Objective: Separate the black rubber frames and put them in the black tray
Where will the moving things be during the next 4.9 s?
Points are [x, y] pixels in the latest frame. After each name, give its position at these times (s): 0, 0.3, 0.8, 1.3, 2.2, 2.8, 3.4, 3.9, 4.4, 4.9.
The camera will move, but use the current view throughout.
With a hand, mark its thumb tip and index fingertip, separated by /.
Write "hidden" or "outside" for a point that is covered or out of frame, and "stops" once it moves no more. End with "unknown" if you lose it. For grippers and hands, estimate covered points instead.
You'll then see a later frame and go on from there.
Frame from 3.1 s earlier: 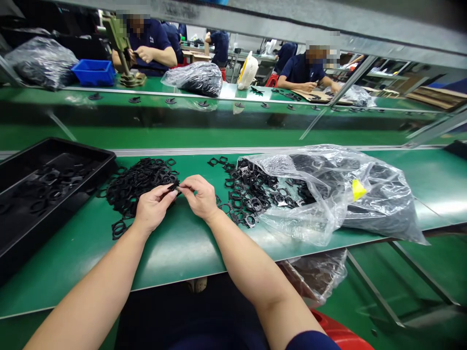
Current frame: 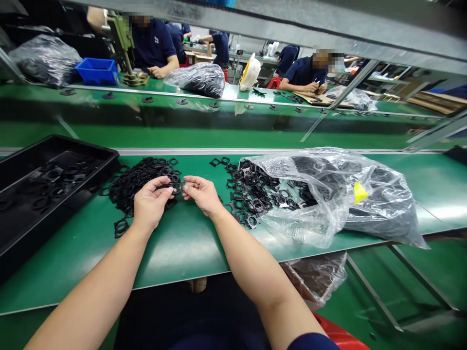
black rubber frame stack: [177, 187] [178, 191] [178, 189] [179, 193] [152, 183] hidden hidden hidden hidden hidden
left hand: [173, 188]/[168, 179] [175, 189]/[169, 179] [177, 192]/[169, 182] [179, 193]/[178, 189] [156, 175]/[153, 175] [137, 177]/[132, 172] [179, 198]/[183, 190] [180, 192]/[182, 188] [178, 185]/[175, 180] [194, 203]/[191, 191]
right hand: [181, 187]/[183, 180] [181, 188]/[182, 185] [181, 190]/[184, 188] [181, 191]/[182, 190] [188, 180]/[190, 184] [192, 182]/[191, 180] [207, 193]/[204, 185] [194, 188]/[189, 185] [175, 192]/[176, 187] [200, 178]/[201, 182]

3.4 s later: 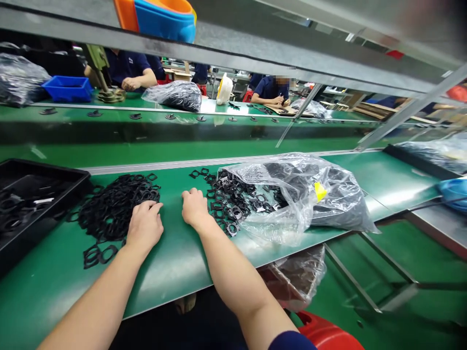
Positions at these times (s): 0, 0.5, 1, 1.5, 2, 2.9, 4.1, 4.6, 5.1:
black rubber frame stack: hidden [159, 207] [155, 207] [168, 212] [163, 211] [160, 204] stops
left hand: [158, 214]/[163, 205] [157, 208]/[160, 204] [155, 201]/[153, 196] [173, 218]/[170, 205] [166, 214]/[167, 204] [164, 208]/[160, 197] [163, 208]/[161, 197] [158, 202]/[156, 199] [158, 203]/[157, 201]
right hand: [187, 205]/[184, 198] [173, 202]/[168, 199] [152, 208]/[153, 203] [179, 192]/[180, 195] [172, 194]/[174, 196] [164, 198]/[169, 196] [165, 199]/[168, 193] [163, 201]/[165, 195] [162, 203]/[165, 197]

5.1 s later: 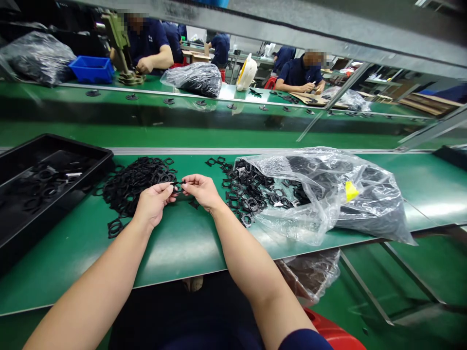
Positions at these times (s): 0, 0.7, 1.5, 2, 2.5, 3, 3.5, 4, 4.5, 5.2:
right hand: [180, 187]/[183, 181] [181, 186]/[184, 181] [183, 178]/[185, 184] [179, 186]/[180, 184] [181, 186]/[182, 187] [183, 180]/[188, 175] [179, 184]/[182, 184] stops

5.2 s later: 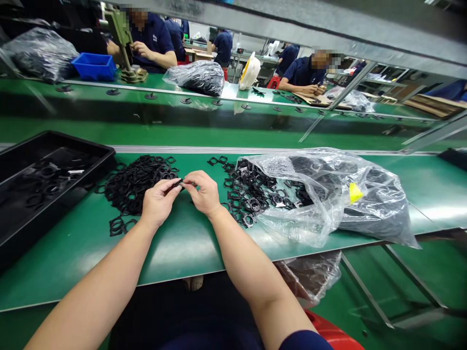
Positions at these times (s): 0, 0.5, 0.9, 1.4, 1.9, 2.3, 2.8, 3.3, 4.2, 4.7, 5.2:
black rubber frame stack: [177, 184] [178, 186] [183, 183] [180, 185] [181, 185] [182, 185] [179, 185] [178, 188] [52, 155] hidden hidden
black rubber frame stack: hidden hidden hidden hidden hidden hidden hidden hidden hidden [188, 191] [168, 185]
left hand: [180, 187]/[180, 179] [180, 188]/[183, 182] [182, 186]/[180, 179] [178, 185]/[179, 181] [179, 187]/[182, 183] [179, 186]/[181, 184] [176, 183]/[170, 175] [177, 187]/[165, 185] [67, 155]/[47, 149] [192, 194]/[193, 185] [170, 182]/[169, 183]
right hand: [184, 182]/[183, 185] [183, 183]/[183, 187] [188, 177]/[185, 180] [183, 183]/[179, 185] [183, 183]/[184, 185] [186, 175]/[186, 180] [181, 185]/[183, 182] [182, 187]/[184, 186] [190, 193]/[199, 185] [193, 192]/[187, 185] [178, 187]/[177, 175]

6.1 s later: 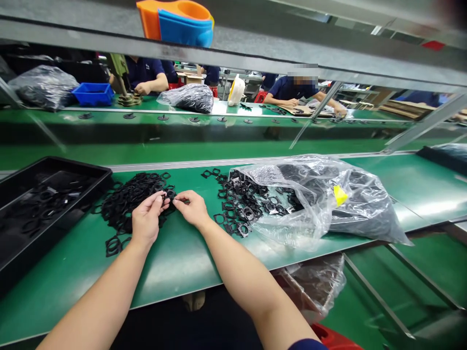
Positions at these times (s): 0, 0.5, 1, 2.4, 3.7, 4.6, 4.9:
left hand: [162, 197]/[163, 192] [175, 206]/[164, 188] [173, 206]/[167, 191] [173, 205]/[165, 192] [177, 209]/[173, 193] [169, 200]/[166, 193] [169, 199]/[169, 200]

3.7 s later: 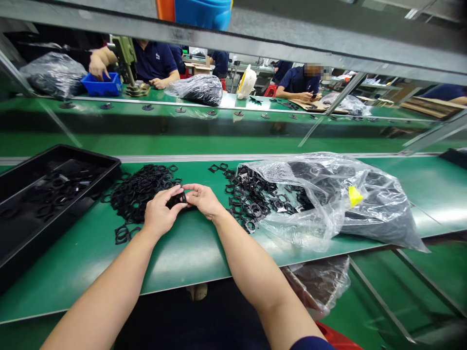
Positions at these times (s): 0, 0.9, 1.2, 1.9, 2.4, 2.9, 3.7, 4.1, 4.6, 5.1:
left hand: [184, 202]/[181, 186] [177, 192]/[174, 186] [178, 192]/[177, 192] [175, 192]/[175, 191] [176, 192]/[173, 193] [176, 191]/[174, 191] [181, 196]/[181, 190] [176, 190]/[184, 195] stops
right hand: [182, 198]/[182, 188] [183, 195]/[183, 188] [182, 197]/[182, 189] [181, 196]/[182, 189] [180, 196]/[182, 189] [182, 194]/[184, 188] [188, 189]/[188, 187] [183, 187]/[185, 193] [181, 193]/[179, 193] [183, 193]/[183, 196]

